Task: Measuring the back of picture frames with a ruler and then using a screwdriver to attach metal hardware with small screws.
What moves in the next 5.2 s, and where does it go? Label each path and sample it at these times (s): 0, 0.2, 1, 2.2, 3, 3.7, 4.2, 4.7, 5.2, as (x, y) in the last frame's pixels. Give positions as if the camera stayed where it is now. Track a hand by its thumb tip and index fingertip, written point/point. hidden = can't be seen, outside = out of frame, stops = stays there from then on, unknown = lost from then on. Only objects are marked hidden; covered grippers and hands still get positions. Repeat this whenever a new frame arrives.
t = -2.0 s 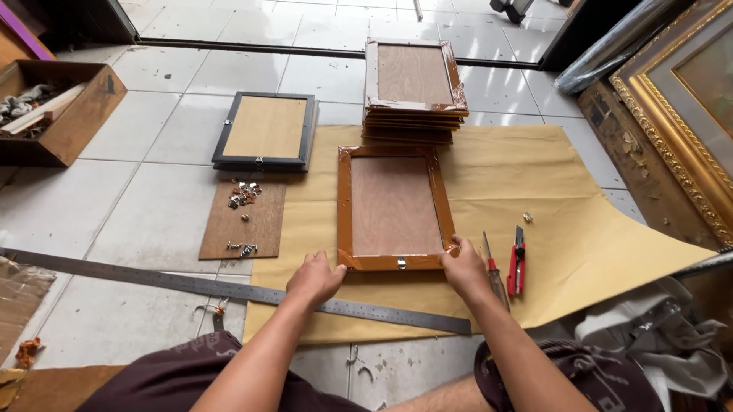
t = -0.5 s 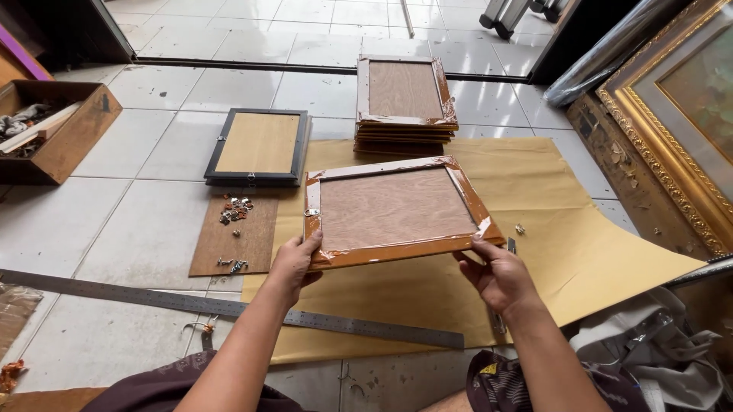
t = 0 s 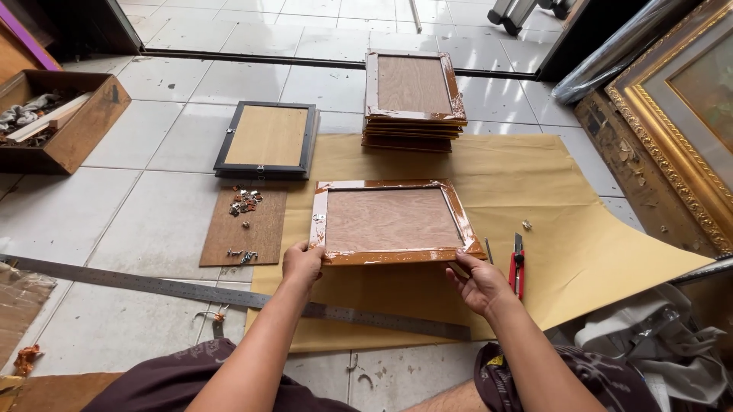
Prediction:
long steel ruler: (235, 296) (235, 296) (229, 298) (241, 282) (244, 271) stops
left hand: (326, 251)/(317, 244) (330, 246)/(315, 246) (350, 318)/(364, 301) (330, 293)/(324, 283) (313, 277)/(310, 261) (311, 272)/(308, 263) (312, 270)/(311, 259) (306, 272)/(312, 258) (302, 268)/(313, 257)
right hand: (458, 250)/(460, 253) (460, 254)/(471, 255) (437, 336)/(431, 314) (450, 302)/(453, 291) (477, 272)/(483, 242) (472, 267)/(474, 260) stops

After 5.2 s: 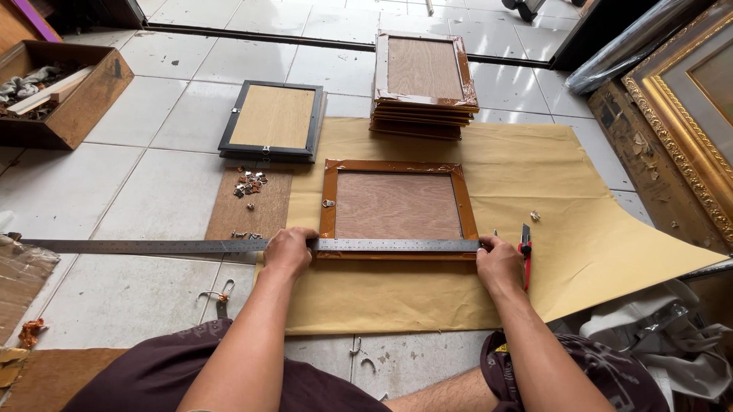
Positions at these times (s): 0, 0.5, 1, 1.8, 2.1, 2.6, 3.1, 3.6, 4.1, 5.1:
screwdriver with clear and red handle: (507, 270) (507, 270) (508, 276) (511, 226) (473, 232) (489, 221) (452, 233) (439, 234) (435, 235) (422, 235)
left hand: (306, 250)/(318, 239) (336, 244)/(352, 221) (361, 271)/(367, 253) (368, 285)/(378, 244) (366, 286)/(378, 247) (364, 290)/(377, 251) stops
right hand: (480, 255)/(478, 242) (549, 234)/(548, 224) (496, 276)/(491, 268) (476, 208)/(480, 198) (452, 214)/(447, 210) (455, 219)/(452, 223) (418, 238)/(421, 236) (411, 244)/(416, 249) (408, 246)/(411, 249) (404, 246)/(407, 254)

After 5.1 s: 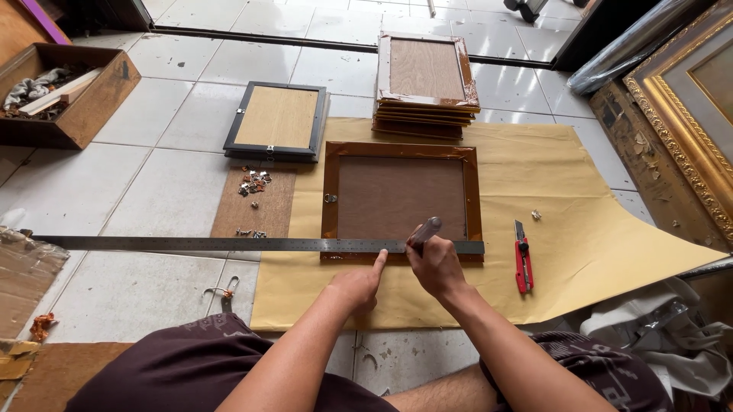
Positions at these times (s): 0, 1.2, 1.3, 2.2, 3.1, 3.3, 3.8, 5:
long steel ruler: (258, 244) (255, 248) (254, 250) (256, 260) (258, 254) stops
screwdriver with clear and red handle: (421, 236) (470, 226) (471, 226) (447, 229) (448, 236) (443, 244) (365, 270) (231, 174)
left hand: (368, 296)/(380, 254) (342, 258)/(362, 231) (344, 254)/(360, 240) (359, 277)/(366, 259) (372, 249)/(375, 227) (343, 225)/(347, 205) (207, 212)/(208, 207) (172, 185)/(173, 178)
right hand: (405, 247)/(409, 255) (439, 232)/(441, 239) (440, 232)/(441, 239) (420, 237)/(422, 244) (423, 242)/(423, 238) (414, 243)/(413, 237) (339, 257)/(340, 259) (225, 184)/(225, 174)

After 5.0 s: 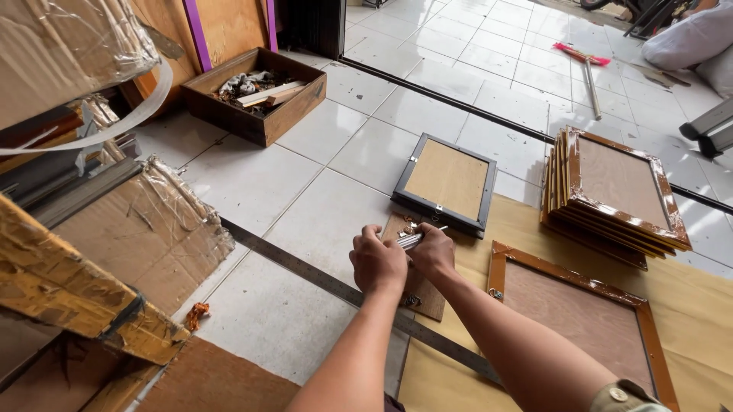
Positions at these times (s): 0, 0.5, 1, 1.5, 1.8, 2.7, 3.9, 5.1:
screwdriver with clear and red handle: (415, 238) (435, 266) (405, 291) (396, 292) (434, 297) outside outside outside
left hand: (384, 243)/(379, 233) (397, 265)/(399, 263) (375, 268)/(377, 267) (374, 272)/(377, 271) (372, 272)/(375, 271) (541, 382)/(534, 380) outside outside
right hand: (406, 247)/(408, 236) (407, 271)/(423, 267) (400, 295)/(402, 284) (402, 291)/(399, 283) (429, 298)/(425, 288) outside outside outside

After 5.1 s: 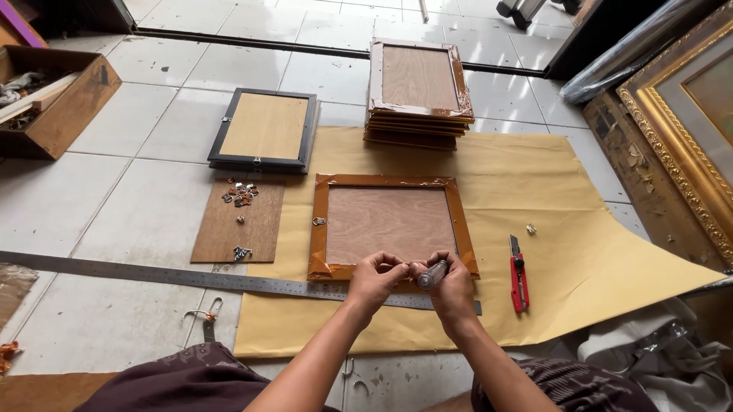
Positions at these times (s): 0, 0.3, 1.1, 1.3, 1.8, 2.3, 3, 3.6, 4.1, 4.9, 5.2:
screwdriver with clear and red handle: (433, 275) (433, 269) (432, 265) (443, 259) (431, 267) (463, 247) (445, 224) (428, 232) (425, 235) stops
small metal frame hanger: (410, 271) (408, 266) (409, 265) (404, 264) (408, 268) (398, 266) stops
left hand: (407, 268)/(406, 265) (407, 268)/(405, 264) (405, 270)/(404, 260) (402, 270)/(399, 261) (406, 272)/(405, 262) (394, 270)/(395, 265) stops
right hand: (412, 265)/(431, 263) (411, 263)/(429, 260) (415, 264)/(430, 258) (421, 260)/(436, 253) (411, 265)/(430, 256) (445, 229)/(435, 235) (436, 222)/(444, 217) (421, 231)/(423, 225) (418, 235)/(420, 228) (414, 242)/(414, 225) (416, 243)/(415, 228)

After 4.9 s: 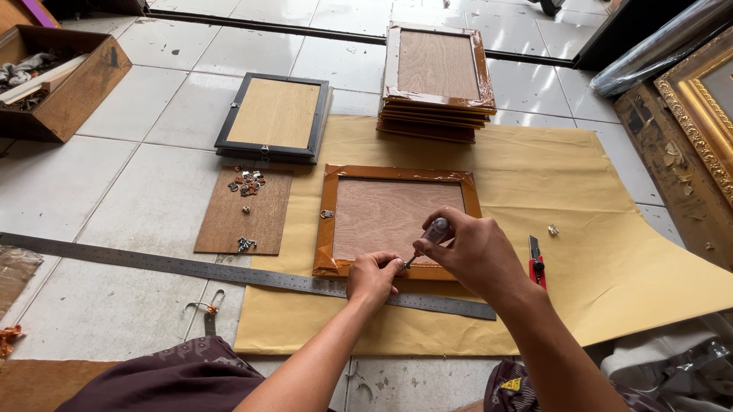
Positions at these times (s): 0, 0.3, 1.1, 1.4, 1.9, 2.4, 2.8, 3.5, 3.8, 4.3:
screwdriver with clear and red handle: (427, 240) (430, 240) (434, 246) (432, 248) (417, 251) (427, 254) (404, 256) (418, 247) (424, 254) (422, 254)
left hand: (399, 266)/(402, 262) (399, 267)/(401, 263) (400, 282)/(395, 257) (396, 283)/(392, 255) (395, 279)/(396, 260) (388, 277)/(396, 256) (389, 287)/(393, 258) (408, 308)/(404, 265) stops
right hand: (424, 246)/(424, 227) (426, 248)/(426, 232) (435, 260)/(430, 235) (442, 251)/(435, 249) (409, 237)/(427, 247) (441, 245)/(422, 253) (390, 234)/(406, 245) (413, 229)/(422, 225) (430, 246)/(434, 220) (426, 237)/(443, 252)

